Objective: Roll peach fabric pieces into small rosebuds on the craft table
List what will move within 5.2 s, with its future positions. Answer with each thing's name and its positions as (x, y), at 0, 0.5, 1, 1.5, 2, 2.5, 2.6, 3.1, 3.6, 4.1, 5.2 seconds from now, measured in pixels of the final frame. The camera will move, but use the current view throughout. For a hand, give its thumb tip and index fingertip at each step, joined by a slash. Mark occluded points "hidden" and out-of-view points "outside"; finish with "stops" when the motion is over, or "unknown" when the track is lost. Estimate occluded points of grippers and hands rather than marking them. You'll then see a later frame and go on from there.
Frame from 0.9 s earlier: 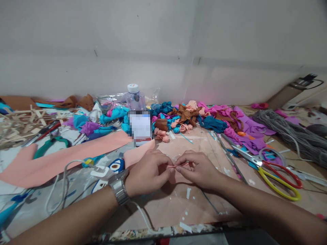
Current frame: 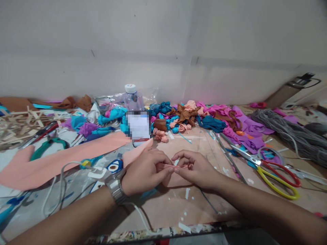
narrow peach fabric strip: (175, 178) (171, 174) (172, 168) (168, 170) (174, 178) (174, 180) (174, 180) (173, 180) stops
left hand: (173, 168)/(172, 170) (165, 161)/(166, 163) (161, 159)/(162, 163) (160, 153)/(155, 160) (170, 165)/(166, 169) (173, 169)/(170, 174) (173, 169)/(170, 174) (170, 170)/(165, 174) (174, 171)/(169, 177) (170, 171)/(166, 180) (167, 173)/(171, 180)
right hand: (173, 169)/(172, 163) (175, 168)/(172, 162) (179, 169)/(173, 160) (180, 165)/(175, 156) (174, 170)/(170, 164) (174, 170)/(173, 172) (174, 171)/(173, 173) (174, 171)/(173, 173) (174, 172)/(172, 173) (176, 171)/(173, 172) (177, 171)/(172, 172)

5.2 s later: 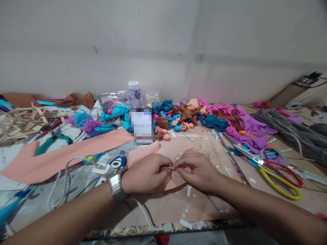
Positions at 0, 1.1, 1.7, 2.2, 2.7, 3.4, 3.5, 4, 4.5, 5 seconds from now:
left hand: (169, 170)/(172, 177) (177, 167)/(175, 176) (174, 165)/(171, 173) (171, 167)/(170, 173) (175, 167)/(170, 171) (178, 167)/(170, 175) (177, 168)/(171, 175) (178, 166)/(172, 176) (177, 166)/(173, 174) (173, 167)/(171, 177)

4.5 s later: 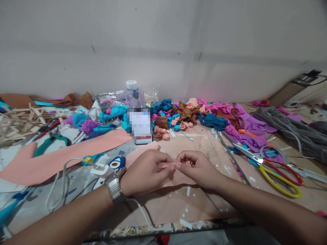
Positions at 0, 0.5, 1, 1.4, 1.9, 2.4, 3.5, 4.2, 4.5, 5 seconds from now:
narrow peach fabric strip: (177, 176) (174, 177) (170, 178) (170, 178) (173, 177) (172, 177) (172, 174) (170, 175) (168, 178) (174, 177)
left hand: (176, 166)/(173, 174) (172, 167)/(171, 177) (173, 164)/(174, 176) (174, 170)/(175, 176) (172, 169)/(172, 176) (176, 169)/(178, 177) (168, 166)/(176, 167) (172, 161)/(171, 162) (173, 166)/(170, 163) (171, 171)/(172, 172)

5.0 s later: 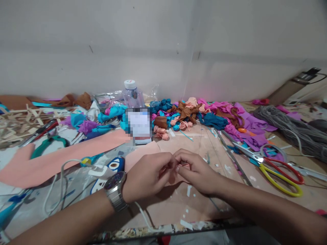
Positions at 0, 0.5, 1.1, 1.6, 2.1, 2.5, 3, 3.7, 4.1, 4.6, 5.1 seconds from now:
narrow peach fabric strip: (174, 177) (176, 179) (176, 179) (177, 178) (177, 178) (175, 173) (176, 162) (166, 153) (154, 144) (178, 163) (177, 169)
left hand: (171, 171)/(172, 173) (170, 171)/(173, 172) (173, 169)/(172, 171) (169, 170)/(170, 171) (169, 172)/(173, 173) (166, 169)/(170, 165) (162, 161)/(163, 160) (147, 147)/(153, 142) (124, 134)/(127, 136) (168, 158)/(174, 147) (173, 158)/(169, 166)
right hand: (178, 168)/(174, 170) (177, 168)/(174, 172) (180, 170)/(175, 172) (175, 168)/(175, 171) (180, 170)/(175, 172) (178, 164)/(179, 167) (186, 154)/(188, 157) (189, 148)/(192, 151) (191, 145)/(193, 147) (182, 155)/(185, 158) (180, 160)/(182, 162)

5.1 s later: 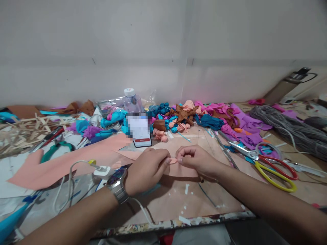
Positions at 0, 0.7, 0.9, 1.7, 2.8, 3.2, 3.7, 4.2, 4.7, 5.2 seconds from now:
narrow peach fabric strip: (175, 168) (173, 169) (173, 169) (174, 173) (172, 169) (172, 168) (173, 169) (173, 169) (174, 174) (173, 174)
left hand: (171, 158)/(167, 166) (169, 160)/(164, 167) (169, 160)/(164, 168) (173, 166)/(170, 173) (171, 162)/(164, 174) (170, 160)/(163, 172) (171, 163)/(170, 165) (172, 166)/(170, 168) (171, 165)/(170, 171) (172, 167)/(169, 175)
right hand: (177, 160)/(179, 162) (178, 155)/(179, 163) (178, 158)/(180, 163) (174, 167)/(174, 168) (178, 166)/(172, 165) (178, 165)/(172, 163) (175, 163)/(172, 164) (176, 166)/(173, 166) stops

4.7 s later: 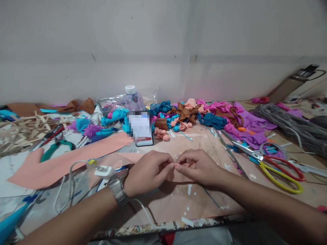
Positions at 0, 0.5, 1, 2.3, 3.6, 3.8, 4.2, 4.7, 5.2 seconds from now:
narrow peach fabric strip: (176, 174) (175, 174) (174, 174) (174, 169) (170, 170) (172, 170) (174, 171) (170, 170) (172, 173)
left hand: (174, 165)/(172, 171) (175, 168)/(172, 175) (174, 169)/(171, 176) (171, 165)/(173, 164) (158, 156)/(158, 163) (166, 160)/(165, 159) (164, 158)/(165, 164) (152, 161)/(153, 165) (162, 161)/(169, 161)
right hand: (176, 167)/(175, 167) (177, 168)/(175, 168) (176, 169)/(174, 169) (177, 166)/(175, 167) (179, 164)/(178, 169) (179, 163)/(179, 167) (181, 166)/(185, 170) (182, 167)/(185, 171) (179, 166)/(179, 170)

